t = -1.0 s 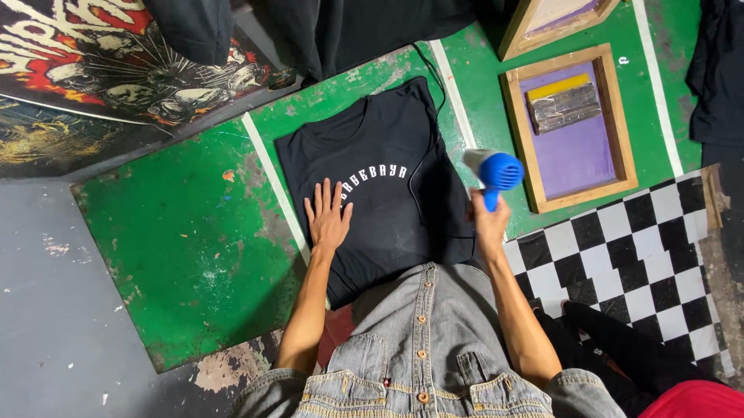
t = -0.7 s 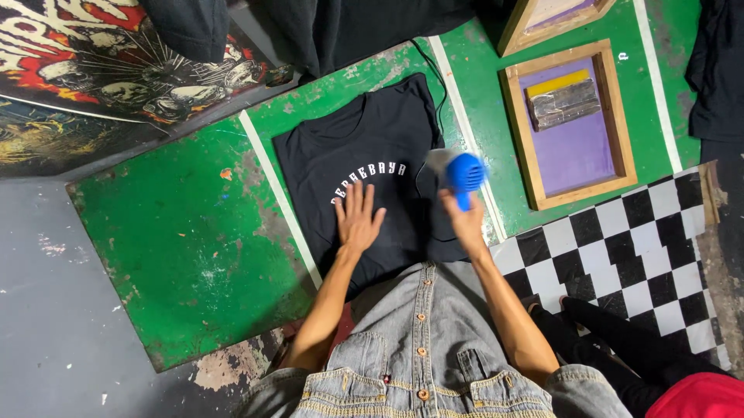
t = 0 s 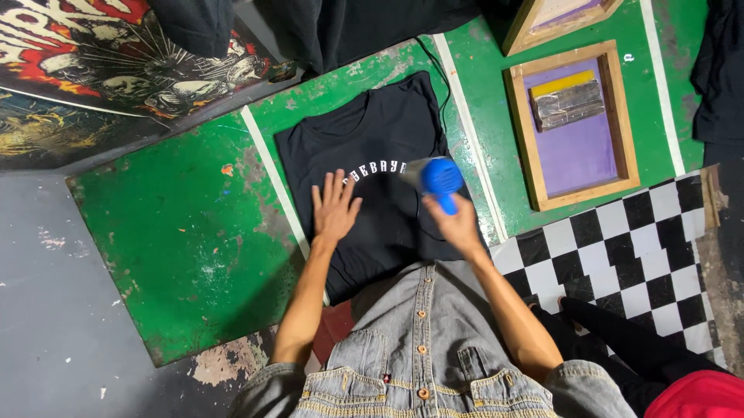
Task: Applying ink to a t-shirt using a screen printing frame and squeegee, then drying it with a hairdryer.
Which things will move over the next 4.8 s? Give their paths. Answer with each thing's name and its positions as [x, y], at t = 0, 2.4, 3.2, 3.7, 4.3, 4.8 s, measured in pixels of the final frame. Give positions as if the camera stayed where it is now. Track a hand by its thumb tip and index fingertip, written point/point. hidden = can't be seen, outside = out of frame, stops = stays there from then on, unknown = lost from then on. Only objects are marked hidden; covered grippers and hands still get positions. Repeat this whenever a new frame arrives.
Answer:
blue hairdryer: [438, 178] [441, 173] [370, 215] [499, 169] [335, 228] [497, 168]
left hand: [361, 200]/[353, 176] [363, 184]/[362, 158] [405, 198]/[417, 178] [365, 180]/[361, 155] [423, 199]/[426, 175] [381, 174]/[379, 148]
right hand: [422, 197]/[427, 202] [429, 198]/[437, 200] [368, 238]/[377, 237] [477, 189]/[482, 201] [340, 248]/[354, 243] [473, 183]/[479, 199]

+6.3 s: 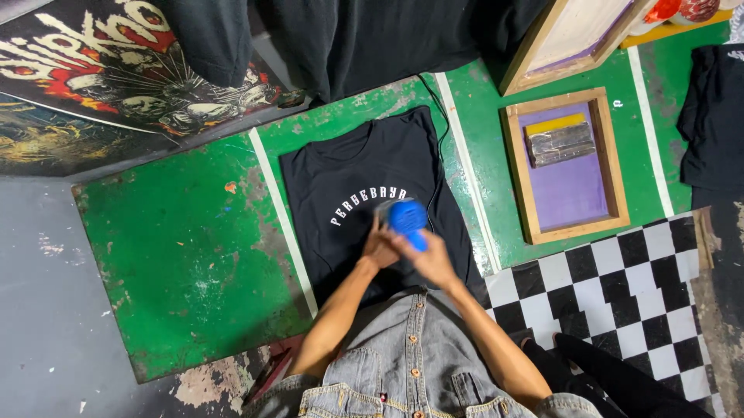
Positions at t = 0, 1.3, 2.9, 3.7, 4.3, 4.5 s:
blue hairdryer: [406, 218] [373, 238] [461, 210] [340, 259] [499, 217] [484, 206]
left hand: [415, 242]/[413, 221] [408, 238]/[413, 215] [364, 207]/[361, 182] [406, 250]/[409, 223] [350, 215]/[344, 191] [366, 221]/[358, 197]
right hand: [395, 241]/[398, 240] [374, 260]/[383, 259] [443, 223]/[448, 232] [347, 276]/[355, 273] [475, 228]/[477, 243] [463, 223]/[466, 235]

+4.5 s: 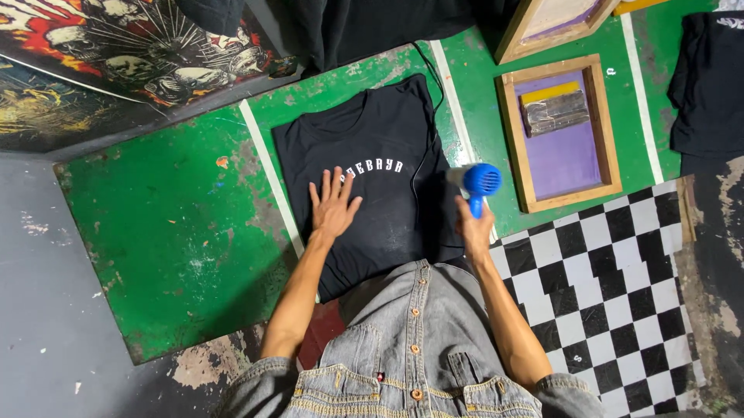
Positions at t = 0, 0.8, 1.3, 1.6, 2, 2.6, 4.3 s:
blue hairdryer: [479, 181] [408, 186] [432, 180] [339, 229] [423, 180] [376, 195] [384, 182]
left hand: [360, 199]/[351, 175] [367, 209]/[364, 185] [367, 210]/[357, 186] [393, 229]/[390, 205] [356, 210]/[350, 186] [372, 228]/[361, 214] [357, 215]/[346, 190]
right hand: [458, 199]/[461, 211] [397, 211]/[402, 210] [417, 199]/[423, 206] [348, 249]/[353, 242] [410, 199]/[414, 203] [371, 220]/[377, 219] [374, 207]/[382, 212]

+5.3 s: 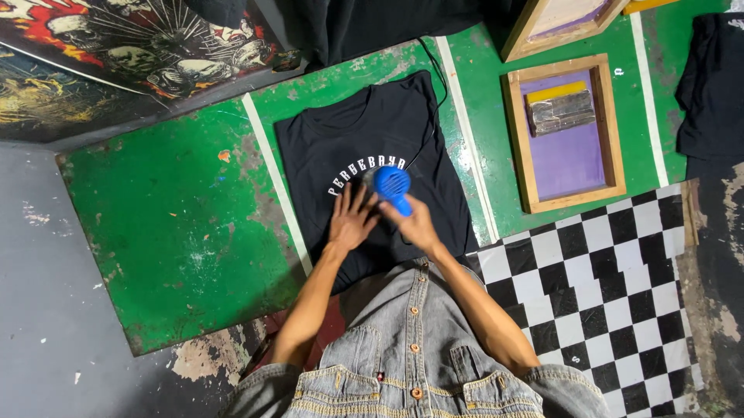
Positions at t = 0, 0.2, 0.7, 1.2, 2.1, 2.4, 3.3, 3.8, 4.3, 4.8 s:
blue hairdryer: [391, 183] [449, 167] [396, 191] [392, 191] [375, 204] [409, 179] [358, 214] [432, 179] [394, 192] [424, 183]
left hand: [377, 219]/[372, 198] [356, 203]/[354, 179] [379, 208]/[374, 184] [383, 212]/[384, 193] [386, 223]/[392, 191] [385, 217]/[388, 196] [410, 220]/[413, 195] [358, 186]/[354, 162] [394, 207]/[391, 187] [387, 197]/[386, 173]
right hand: [376, 206]/[385, 211] [426, 184]/[435, 199] [384, 208]/[395, 213] [384, 214]/[392, 213] [372, 226]/[381, 228] [391, 196]/[401, 205] [357, 236]/[364, 233] [418, 199]/[424, 202] [388, 217]/[396, 217] [413, 205]/[420, 208]

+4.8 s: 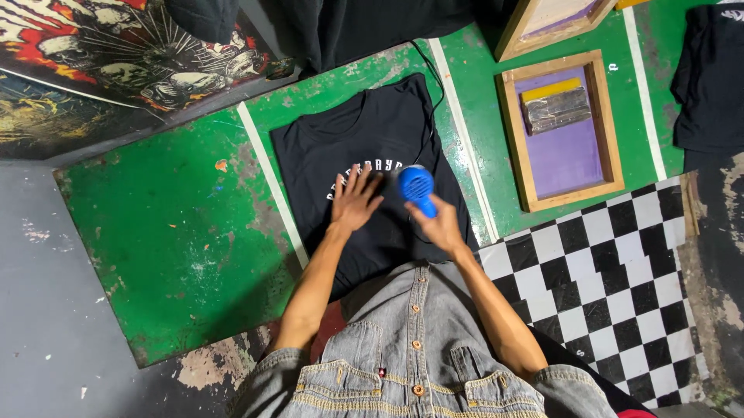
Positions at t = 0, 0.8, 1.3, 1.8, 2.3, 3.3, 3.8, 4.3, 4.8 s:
blue hairdryer: [415, 185] [350, 216] [433, 180] [407, 189] [371, 211] [353, 227] [456, 174] [409, 189] [392, 204]
left hand: [382, 199]/[380, 175] [407, 217]/[411, 193] [350, 181]/[346, 156] [387, 202]/[385, 176] [389, 207]/[394, 182] [415, 216]/[416, 191] [369, 187]/[365, 164] [406, 212]/[402, 185] [382, 199]/[384, 171]
right hand: [405, 207]/[413, 210] [356, 237]/[366, 234] [418, 194]/[425, 203] [392, 206]/[403, 212] [370, 232]/[384, 235] [362, 249]/[370, 246] [436, 191]/[445, 204] [395, 212]/[403, 213] [390, 228]/[400, 227]

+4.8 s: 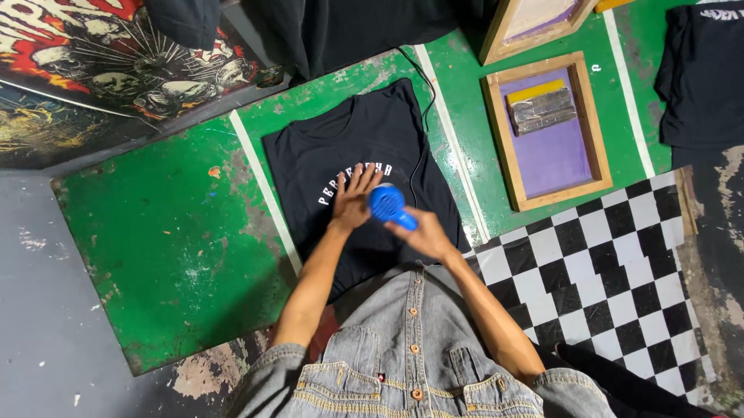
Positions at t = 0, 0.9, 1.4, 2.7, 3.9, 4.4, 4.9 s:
blue hairdryer: [386, 203] [362, 215] [413, 187] [398, 187] [353, 209] [470, 167] [336, 224]
left hand: [378, 201]/[380, 174] [405, 214]/[404, 187] [382, 198]/[381, 176] [388, 202]/[386, 174] [392, 206]/[397, 185] [356, 186]/[351, 163] [415, 218]/[414, 192]
right hand: [385, 227]/[394, 226] [362, 237]/[369, 235] [400, 209]/[409, 211] [387, 209]/[400, 215] [351, 232]/[360, 231] [450, 184]/[457, 198] [342, 243]/[353, 240]

